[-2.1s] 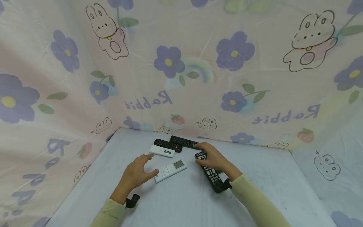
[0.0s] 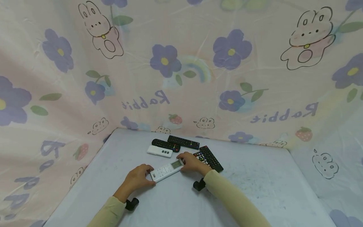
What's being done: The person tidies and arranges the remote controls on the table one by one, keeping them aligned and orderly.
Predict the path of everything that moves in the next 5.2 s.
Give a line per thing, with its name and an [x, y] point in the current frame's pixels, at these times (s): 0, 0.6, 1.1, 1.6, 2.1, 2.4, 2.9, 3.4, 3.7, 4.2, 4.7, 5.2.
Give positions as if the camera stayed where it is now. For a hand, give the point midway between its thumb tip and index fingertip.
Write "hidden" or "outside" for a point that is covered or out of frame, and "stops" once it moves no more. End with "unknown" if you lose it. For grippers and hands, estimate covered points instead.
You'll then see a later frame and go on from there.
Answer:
white remote with LCD screen: [167, 170] [167, 171] [167, 171] [167, 170] [165, 174] [162, 175] [157, 177] [154, 178] [153, 178] stops
left hand: [155, 179] [155, 179] [155, 179] [156, 178] [158, 186] [155, 187] [150, 188] [149, 189] [147, 189] stops
right hand: [179, 166] [180, 165] [181, 166] [180, 163] [177, 165] [174, 166] [167, 167] [163, 167] stops

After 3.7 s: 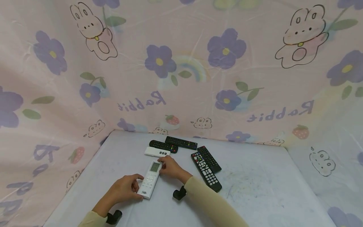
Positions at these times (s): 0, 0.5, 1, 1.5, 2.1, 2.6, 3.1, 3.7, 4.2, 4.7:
left hand: [145, 191] [144, 192] [144, 193] [143, 192] [142, 168] [144, 156] [146, 154] stops
right hand: [159, 168] [158, 168] [157, 169] [158, 168] [168, 158] stops

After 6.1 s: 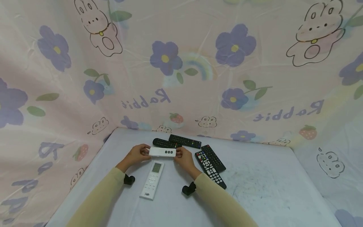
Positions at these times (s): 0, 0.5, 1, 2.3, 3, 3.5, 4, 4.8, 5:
slim white remote with three dark buttons: [162, 152] [163, 154] [164, 157] [165, 168] [164, 177] [164, 179] stops
left hand: [151, 154] [153, 158] [155, 163] [158, 177] [159, 187] stops
right hand: [177, 156] [177, 155] [178, 155] [174, 161] [170, 168] stops

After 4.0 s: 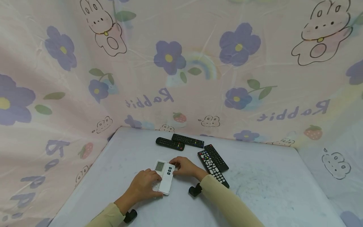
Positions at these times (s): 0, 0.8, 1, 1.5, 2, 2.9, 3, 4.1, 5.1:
left hand: [163, 190] [163, 190] [163, 189] [159, 164] [157, 149] [158, 143] stops
right hand: [171, 170] [172, 170] [172, 169] [178, 160] [182, 150] [183, 148] stops

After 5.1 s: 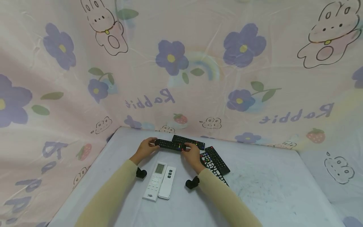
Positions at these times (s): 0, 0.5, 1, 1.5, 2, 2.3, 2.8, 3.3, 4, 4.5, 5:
black remote with rounded ends: [171, 145] [171, 147] [172, 148] [173, 150] [174, 154] [173, 156] [173, 160] [174, 163] [175, 167] [174, 172] [177, 176]
left hand: [159, 143] [159, 146] [160, 149] [161, 153] [163, 162] [161, 165] [162, 171] [165, 173] [168, 180] [169, 185] [173, 189]
right hand: [185, 148] [187, 149] [189, 150] [190, 149] [191, 150] [190, 151] [188, 152] [189, 153] [185, 155] [184, 160] [184, 163]

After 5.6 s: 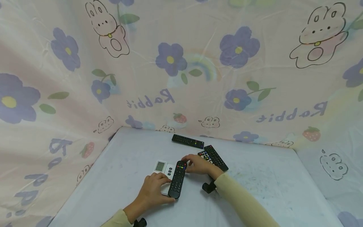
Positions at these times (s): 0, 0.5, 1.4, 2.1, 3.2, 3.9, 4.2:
left hand: [175, 192] [175, 194] [176, 193] [176, 193] [185, 170] [199, 156] [202, 156]
right hand: [184, 167] [184, 169] [184, 169] [183, 169] [208, 164] [225, 177] [227, 181]

